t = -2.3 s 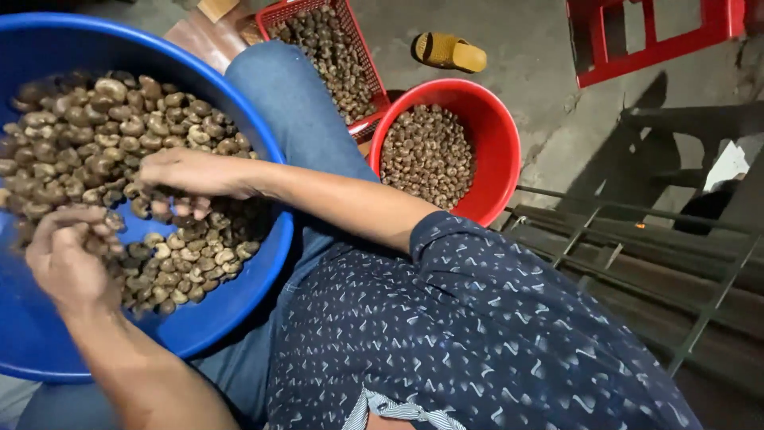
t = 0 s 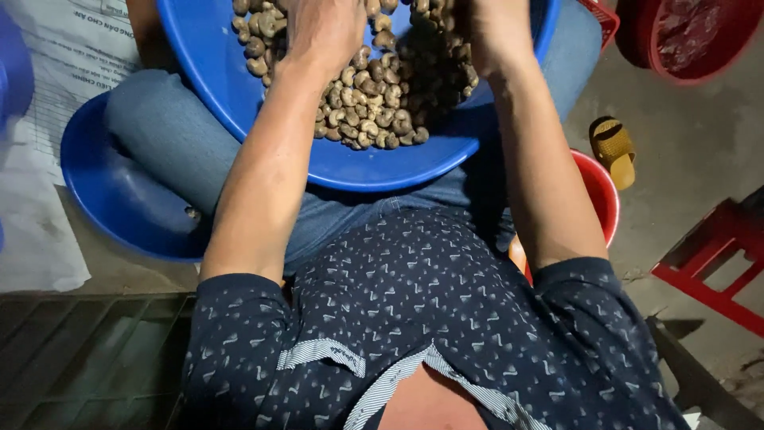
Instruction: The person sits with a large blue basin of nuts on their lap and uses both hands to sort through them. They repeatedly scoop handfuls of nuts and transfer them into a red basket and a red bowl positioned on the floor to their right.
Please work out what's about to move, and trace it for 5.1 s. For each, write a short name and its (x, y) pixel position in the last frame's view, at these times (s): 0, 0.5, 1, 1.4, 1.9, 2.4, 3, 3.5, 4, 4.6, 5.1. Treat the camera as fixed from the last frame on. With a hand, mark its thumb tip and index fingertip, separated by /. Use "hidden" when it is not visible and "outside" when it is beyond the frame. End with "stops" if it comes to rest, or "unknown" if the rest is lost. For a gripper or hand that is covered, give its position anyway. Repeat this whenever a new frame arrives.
handful of cashew nuts: hidden hidden hidden hidden (426, 36) (496, 34) hidden hidden (431, 2) (381, 12) (344, 19)
left hand: (349, 6)/outside (358, 4)/outside (362, 0)/outside (359, 4)/outside outside outside outside (329, 19)/outside outside outside outside
right hand: outside (396, 19)/outside (443, 3)/outside outside outside/(407, 7) outside/(499, 13) outside (360, 7)/outside outside (331, 8)/(335, 3) outside

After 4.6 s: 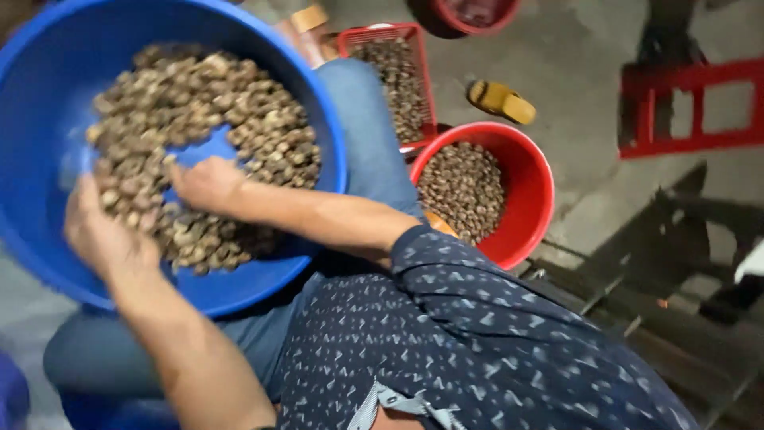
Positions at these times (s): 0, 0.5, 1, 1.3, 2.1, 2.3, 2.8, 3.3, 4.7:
handful of cashew nuts: (188, 173) (173, 193) (201, 168) (338, 82) hidden hidden hidden hidden hidden
left hand: (81, 178)/(101, 177) (141, 176)/(149, 171) (86, 195)/(102, 171) (124, 178)/(125, 169) (184, 195)/(179, 179) (231, 192)/(227, 173) (232, 183)/(235, 174) (220, 189)/(219, 167) (203, 182)/(201, 190)
right hand: (183, 179)/(185, 173) (160, 166)/(141, 181) (181, 139)/(169, 156) (345, 52)/(316, 72) (405, 75)/(409, 64) (347, 64)/(349, 40) (253, 131)/(235, 114) (250, 139)/(232, 128) (249, 106)/(239, 119)

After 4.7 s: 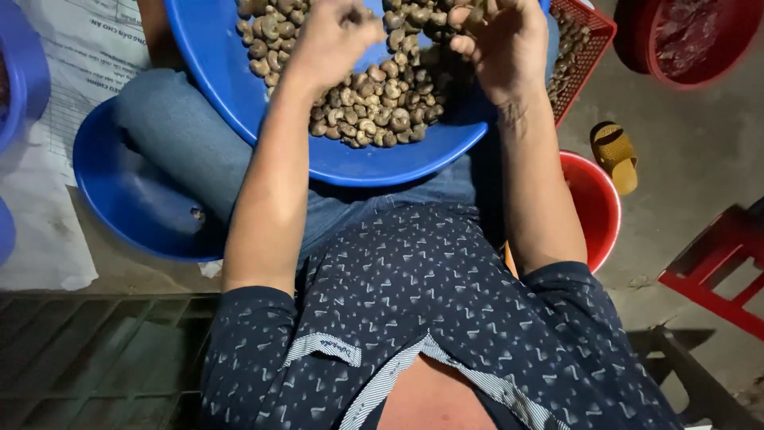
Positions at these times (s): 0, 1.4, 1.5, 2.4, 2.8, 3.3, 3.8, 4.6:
handful of cashew nuts: (480, 17) (395, 35) (406, 31) hidden hidden hidden (425, 45) hidden
left hand: (371, 32)/(364, 38) (365, 33)/(363, 24) (381, 73)/(376, 57) (333, 53)/(330, 37) (355, 59)/(360, 42) (356, 67)/(349, 56) (363, 38)/(355, 32) (323, 10)/(321, 14)
right hand: outside outside/(383, 21) outside/(392, 12) outside (420, 62)/(421, 39) (404, 61)/(418, 55) (408, 18)/(408, 20) (336, 88)/(344, 67)

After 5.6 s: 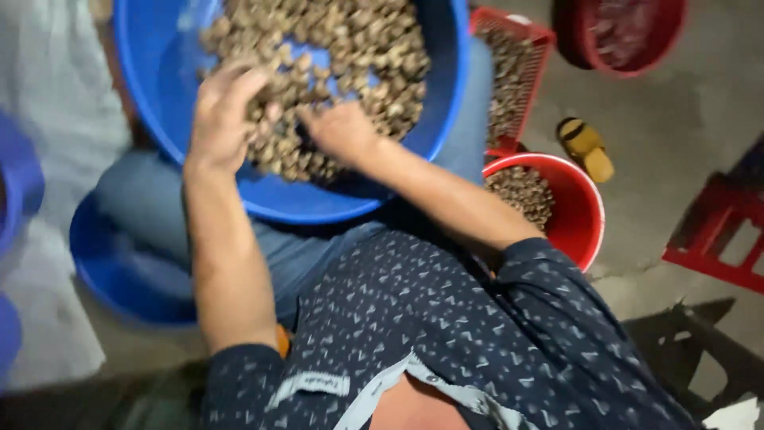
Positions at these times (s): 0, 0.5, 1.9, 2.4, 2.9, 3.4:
handful of cashew nuts: hidden hidden (549, 146) (536, 201) hidden hidden
left hand: (256, 78)/(269, 77) (244, 57)/(257, 74) (299, 94)/(300, 83) (301, 133)/(313, 125) (308, 117)/(313, 104) (281, 84)/(288, 101)
right hand: (320, 126)/(309, 109) (312, 130)/(314, 124) (570, 127)/(555, 133) (545, 182)/(546, 183) (382, 100)/(365, 84) (352, 115)/(350, 93)

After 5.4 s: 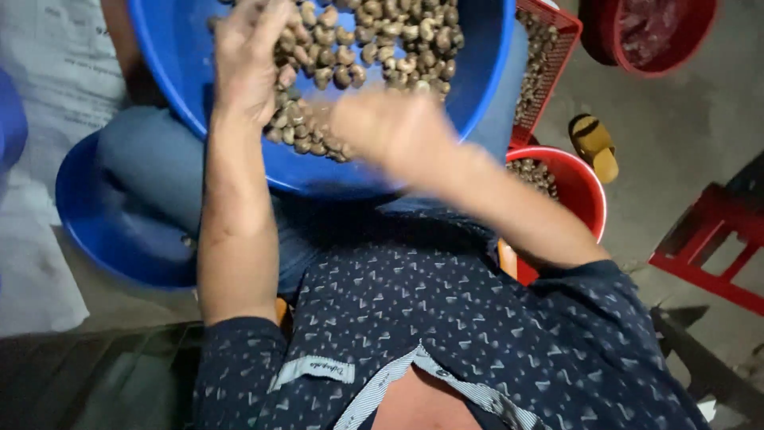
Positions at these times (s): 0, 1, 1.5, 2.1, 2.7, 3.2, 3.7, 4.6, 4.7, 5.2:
handful of cashew nuts: hidden (445, 30) hidden hidden (411, 34) hidden hidden (420, 23) (415, 24) (433, 13)
left hand: (279, 6)/(291, 16) (359, 94)/(360, 83) (364, 70)/(361, 59) (333, 91)/(332, 93) (320, 73)/(324, 64) (286, 44)/(286, 15) (293, 38)/(286, 21) (300, 6)/(306, 1) (303, 21)/(305, 4) (305, 27)/(309, 3)
right hand: (336, 147)/(327, 135) outside/(437, 6) (400, 54)/(400, 47) (371, 77)/(373, 56) outside/(403, 16) (339, 60)/(343, 50) (342, 38)/(341, 18) outside outside (361, 33)/(360, 15)

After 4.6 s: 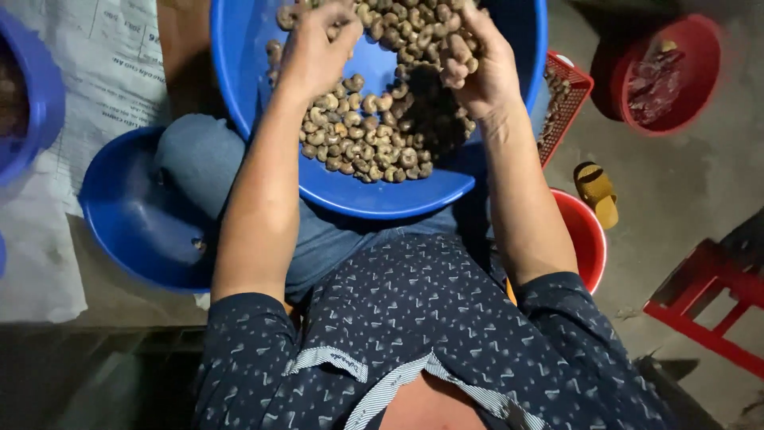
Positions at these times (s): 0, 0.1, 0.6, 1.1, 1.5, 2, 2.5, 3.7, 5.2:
handful of cashew nuts: (461, 54) (454, 54) (473, 46) (493, 37) (472, 49) (467, 50) (461, 50) hidden (417, 78)
left hand: (353, 28)/(358, 25) (350, 41)/(354, 27) (350, 47)/(357, 26) (372, 44)/(375, 41) (380, 37)/(380, 43) (378, 18)/(380, 9) (361, 15)/(362, 15) (405, 64)/(398, 43) (450, 66)/(451, 54)
right hand: (473, 11)/(465, 30) (456, 16)/(443, 24) (400, 58)/(402, 42) (523, 7)/(488, 3) (486, 5)/(468, 24) (403, 52)/(407, 35) (473, 6)/(447, 17) (444, 75)/(449, 52) (414, 41)/(389, 47)

